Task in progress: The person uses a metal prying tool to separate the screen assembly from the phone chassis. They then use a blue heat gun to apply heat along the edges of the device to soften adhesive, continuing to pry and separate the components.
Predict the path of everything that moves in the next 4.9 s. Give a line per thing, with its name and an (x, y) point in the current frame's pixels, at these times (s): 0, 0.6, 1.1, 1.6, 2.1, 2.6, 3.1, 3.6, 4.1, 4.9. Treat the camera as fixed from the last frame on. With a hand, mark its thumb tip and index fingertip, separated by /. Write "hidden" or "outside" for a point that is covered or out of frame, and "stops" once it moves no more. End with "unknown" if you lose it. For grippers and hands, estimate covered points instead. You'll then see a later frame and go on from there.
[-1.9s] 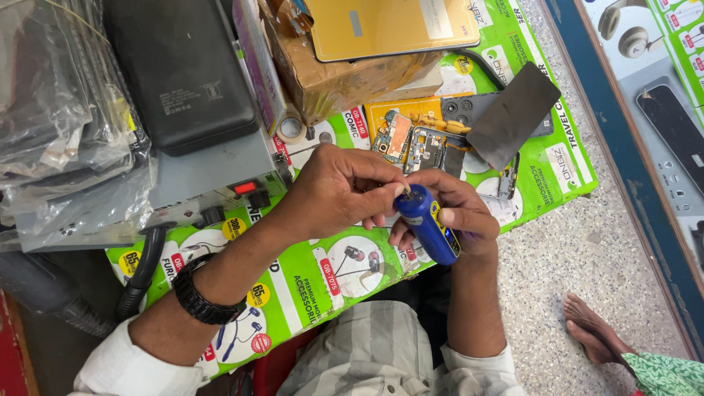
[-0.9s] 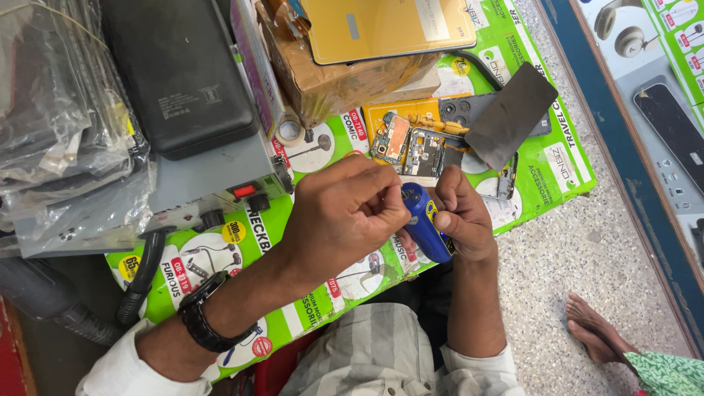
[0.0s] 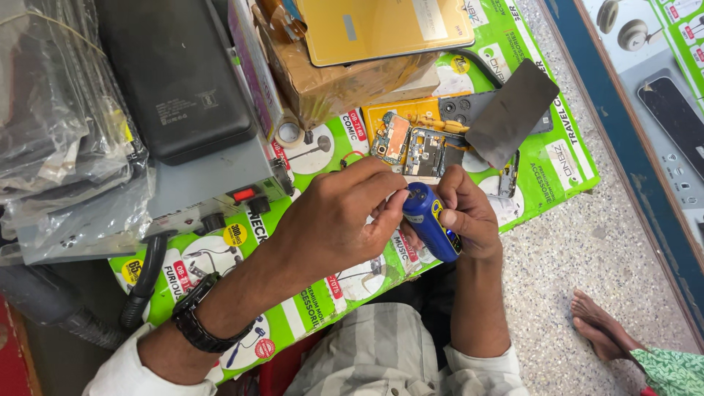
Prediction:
blue cylindrical electric tool: (431, 222) (434, 245) (426, 285) (468, 242) (469, 230) (466, 226) (475, 237) (433, 250) (399, 256) (379, 264)
silver phone chassis with black rim: hidden (395, 196) (395, 196) (395, 196) (395, 196) (391, 206) (408, 128) (325, 113) hidden hidden
left hand: (400, 200)/(402, 188) (394, 240)/(401, 231) (387, 233)/(393, 230) (350, 161)/(339, 156) (353, 222)/(355, 167) (345, 223)/(370, 180) (378, 160)/(373, 142) (384, 180)/(406, 133) (345, 173)/(380, 140) (307, 241)/(375, 128)
right hand: (448, 216)/(453, 203) (456, 240)/(450, 217) (454, 282)/(442, 246) (504, 239)/(483, 212) (502, 225)/(484, 198) (499, 220)/(486, 192) (506, 234)/(490, 203) (465, 248)/(449, 220) (420, 255)/(422, 218) (386, 259)/(405, 229)

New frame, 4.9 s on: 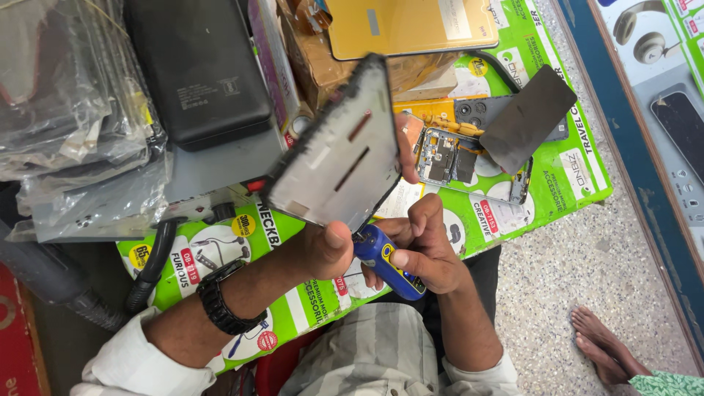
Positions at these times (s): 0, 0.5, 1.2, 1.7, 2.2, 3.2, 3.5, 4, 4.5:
blue cylindrical electric tool: (389, 262) (390, 260) (393, 255) (389, 257) (389, 259) (396, 258) (402, 260) (403, 255) (399, 262)
silver phone chassis with black rim: (341, 157) (342, 174) (311, 156) (303, 149) (289, 154) (264, 197) (287, 171) (277, 175) (348, 220)
left hand: (331, 236)/(396, 123) (335, 253)/(406, 127) (321, 228)/(395, 126) (318, 222)/(389, 131) (303, 223)/(385, 143) (295, 275)/(403, 161) (307, 237)/(409, 144) (304, 246)/(404, 151) (346, 284)/(411, 159)
right hand: (397, 256)/(417, 228) (398, 255)/(419, 223) (400, 249)/(420, 220) (399, 250)/(419, 222) (398, 252)/(417, 225) (394, 248)/(404, 211) (417, 255)/(432, 233) (415, 252)/(432, 231) (410, 257)/(422, 230)

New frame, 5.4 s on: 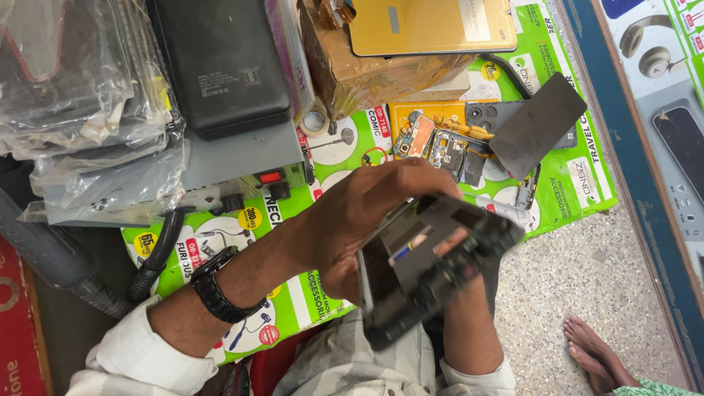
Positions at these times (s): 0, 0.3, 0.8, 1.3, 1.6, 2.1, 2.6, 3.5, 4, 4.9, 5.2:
blue cylindrical electric tool: (414, 267) (416, 268) (419, 280) (405, 262) (400, 252) (417, 243) (420, 240) (421, 239) (415, 240) (406, 247) (401, 250)
silver phone chassis with black rim: (427, 262) (413, 242) (420, 246) (390, 225) (353, 187) (375, 180) (363, 161) (360, 115) (368, 110) (387, 128) (388, 143)
left hand: (412, 285)/(442, 199) (387, 273)/(437, 181) (386, 264)/(431, 176) (373, 279)/(422, 168) (340, 258)/(418, 158) (352, 247)/(418, 153) (324, 219)/(420, 150) (316, 118)/(418, 135) (337, 96)/(413, 140) (370, 117)/(409, 170) (380, 123)/(392, 197)
right hand: (425, 254)/(423, 222) (426, 251)/(422, 222) (426, 249)/(431, 223) (407, 251)/(415, 226) (411, 247)/(431, 223) (431, 231)/(437, 191) (432, 231)/(448, 211) (437, 230)/(455, 211) (427, 231)/(449, 213) (411, 242)/(439, 219) (404, 250)/(431, 223)

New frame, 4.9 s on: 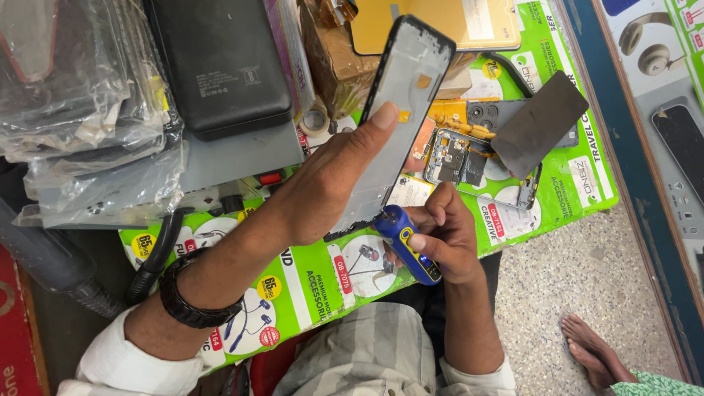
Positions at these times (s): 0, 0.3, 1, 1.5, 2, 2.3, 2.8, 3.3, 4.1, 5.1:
blue cylindrical electric tool: (408, 244) (403, 248) (407, 244) (400, 248) (402, 247) (403, 244) (395, 249) (397, 248) (407, 239) (417, 232)
silver phone chassis with black rim: (393, 124) (394, 139) (394, 144) (392, 146) (392, 146) (392, 149) (391, 146) (392, 144) (395, 114) (402, 166)
left hand: (377, 113)/(414, 167) (387, 120)/(396, 194) (388, 128)/(380, 196) (389, 127)/(388, 191) (389, 133)/(395, 181) (396, 167)/(413, 140) (387, 179)/(416, 116) (396, 165)/(418, 122) (380, 128)/(415, 168) (390, 235)/(432, 164)
right hand: (414, 239)/(442, 217) (406, 247)/(433, 220) (409, 242)/(437, 217) (399, 249)/(424, 222) (401, 248)/(427, 220) (402, 244)/(430, 218) (395, 249)/(421, 222) (395, 250)/(421, 223) (413, 235)/(440, 212) (429, 226)/(451, 210)

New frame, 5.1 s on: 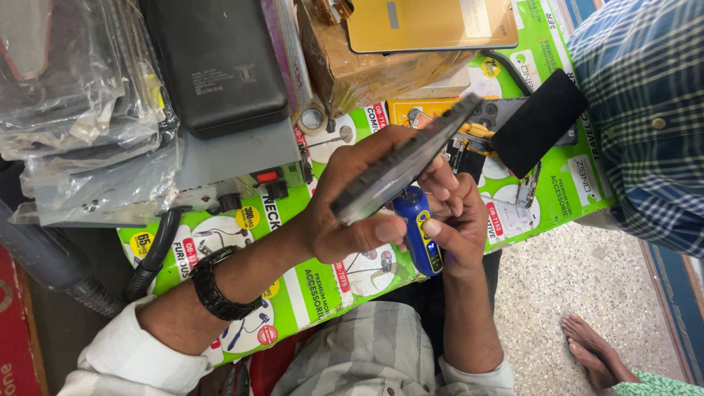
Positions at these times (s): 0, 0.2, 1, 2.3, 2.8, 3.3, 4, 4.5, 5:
blue cylindrical electric tool: (419, 230) (415, 235) (415, 230) (422, 231) (422, 232) (425, 252) (424, 252) (415, 237) (410, 242)
silver phone chassis with black rim: (403, 163) (391, 157) (387, 143) (393, 149) (406, 153) (438, 203) (434, 207) (426, 172) (418, 164)
left hand: (390, 232)/(433, 161) (394, 218)/(433, 149) (396, 184)/(422, 139) (396, 189)/(423, 143) (401, 194)/(429, 155) (421, 230)/(437, 168) (410, 234)/(435, 169) (413, 203)/(432, 153) (406, 198)/(429, 156)
right hand: (431, 224)/(453, 208) (422, 229)/(448, 209) (422, 223)/(447, 209) (435, 224)/(456, 214) (435, 227)/(457, 216) (431, 233)/(429, 209) (430, 231)/(435, 205) (422, 229)/(446, 215) (419, 229)/(442, 219)

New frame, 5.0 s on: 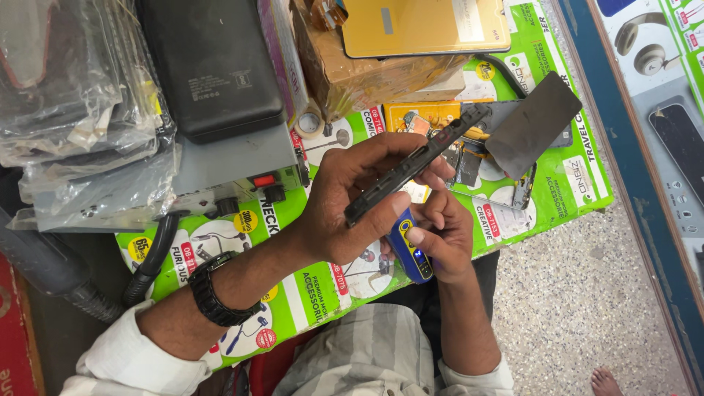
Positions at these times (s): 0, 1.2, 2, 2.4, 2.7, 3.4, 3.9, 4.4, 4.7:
blue cylindrical electric tool: (408, 244) (417, 235) (417, 237) (415, 233) (412, 233) (393, 247) (414, 250) (450, 227) (451, 224)
silver phone chassis with black rim: (414, 167) (404, 156) (422, 183) (405, 122) (409, 119) (421, 145) (389, 171) (408, 165) (409, 179)
left hand: (402, 200)/(425, 160) (403, 195)/(432, 156) (410, 214)/(434, 167) (401, 172)/(425, 160) (403, 168)/(426, 155) (416, 158)/(387, 204) (390, 177)/(404, 162) (378, 201)/(403, 172) (380, 200)/(400, 181)
right hand: (416, 231)/(439, 222) (425, 228)/(447, 220) (426, 226)/(448, 223) (426, 226)/(450, 221) (420, 228)/(445, 221) (393, 244)/(423, 235) (427, 241)/(443, 217) (480, 208)/(486, 182) (479, 207)/(484, 183)

